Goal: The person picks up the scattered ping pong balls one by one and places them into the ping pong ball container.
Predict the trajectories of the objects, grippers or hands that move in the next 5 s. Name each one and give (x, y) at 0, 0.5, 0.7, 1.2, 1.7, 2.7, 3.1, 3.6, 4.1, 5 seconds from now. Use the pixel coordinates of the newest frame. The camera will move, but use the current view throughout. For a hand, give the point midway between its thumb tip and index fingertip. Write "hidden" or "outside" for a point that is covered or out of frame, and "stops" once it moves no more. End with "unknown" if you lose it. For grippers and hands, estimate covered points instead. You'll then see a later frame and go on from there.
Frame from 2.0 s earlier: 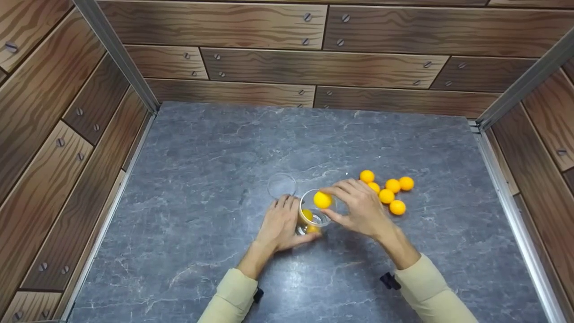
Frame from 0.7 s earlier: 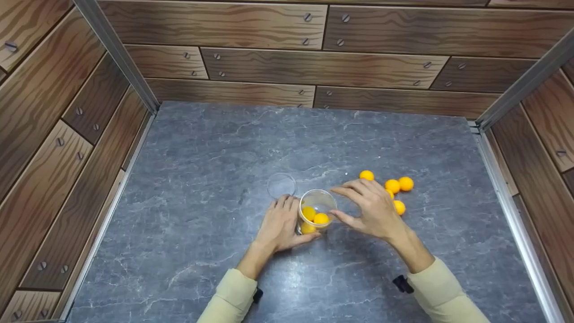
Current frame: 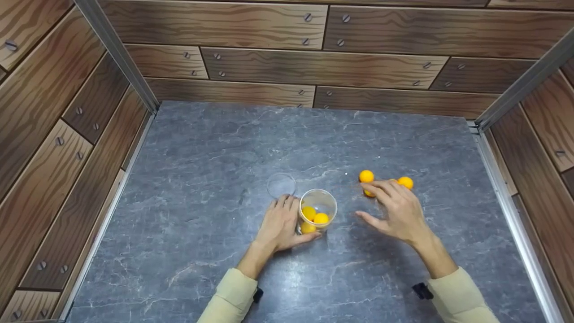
right hand: (365, 202) (382, 203) (387, 204) (396, 207) (399, 209) (399, 211) (400, 210) (402, 210) (404, 210) (391, 206)

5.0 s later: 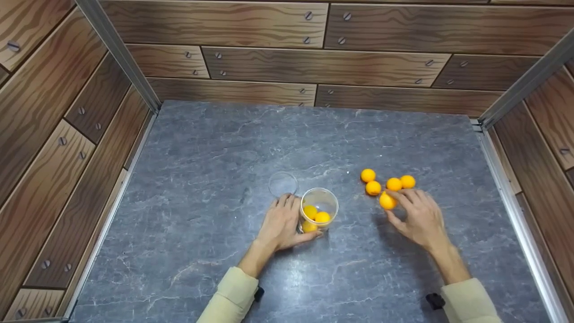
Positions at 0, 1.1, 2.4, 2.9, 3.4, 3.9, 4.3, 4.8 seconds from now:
orange ping pong ball: (388, 202) (360, 199) (334, 194) (326, 198) (310, 212) stops
right hand: (392, 205) (366, 201) (341, 197) (332, 201) (325, 202) (330, 202) (341, 202) (354, 205)

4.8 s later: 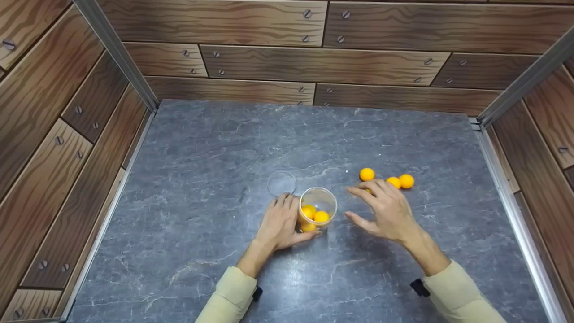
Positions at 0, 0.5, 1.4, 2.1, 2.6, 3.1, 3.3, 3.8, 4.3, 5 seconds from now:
right hand: (353, 204) (366, 206) (389, 203) stops

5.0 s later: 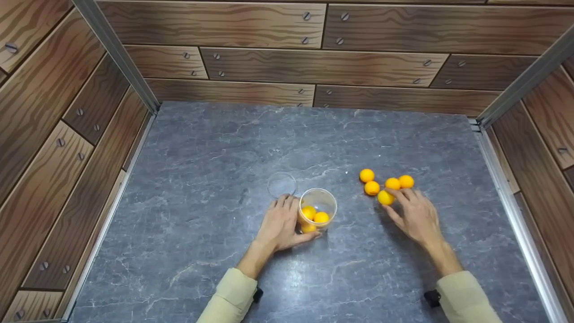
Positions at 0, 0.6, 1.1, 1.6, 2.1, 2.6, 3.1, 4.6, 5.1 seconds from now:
orange ping pong ball: (386, 197) (375, 194) (363, 192) (349, 193) (340, 193) (327, 197) (322, 198) (318, 208) (318, 208)
right hand: (390, 202) (381, 199) (368, 198) (356, 198) (347, 199) (335, 201) (329, 203) (344, 199) (359, 201)

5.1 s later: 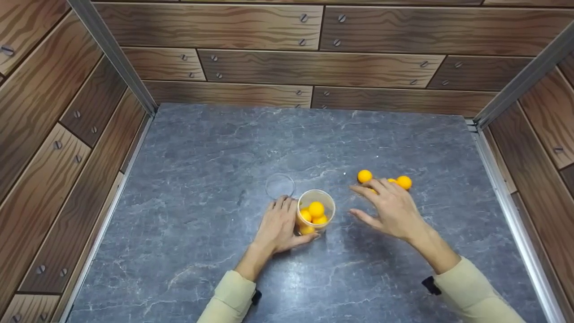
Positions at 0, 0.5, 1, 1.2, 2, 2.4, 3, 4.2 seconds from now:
right hand: (357, 202) (371, 198) (376, 198) stops

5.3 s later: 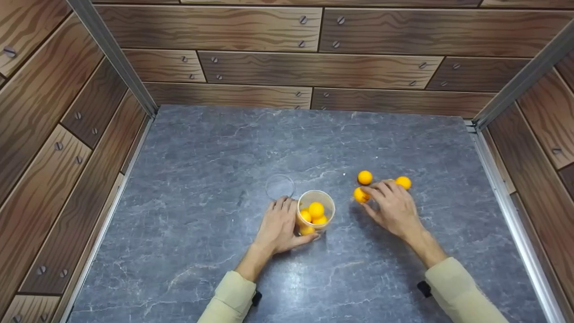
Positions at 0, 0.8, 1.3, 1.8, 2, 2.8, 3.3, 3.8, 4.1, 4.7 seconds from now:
orange ping pong ball: (361, 195) (352, 195) (344, 196) (340, 195) (339, 194) (325, 199) (321, 202) (317, 220) stops
right hand: (369, 199) (360, 200) (353, 202) (348, 201) (347, 200) (333, 205) (330, 208) (328, 208) (330, 207) (342, 206)

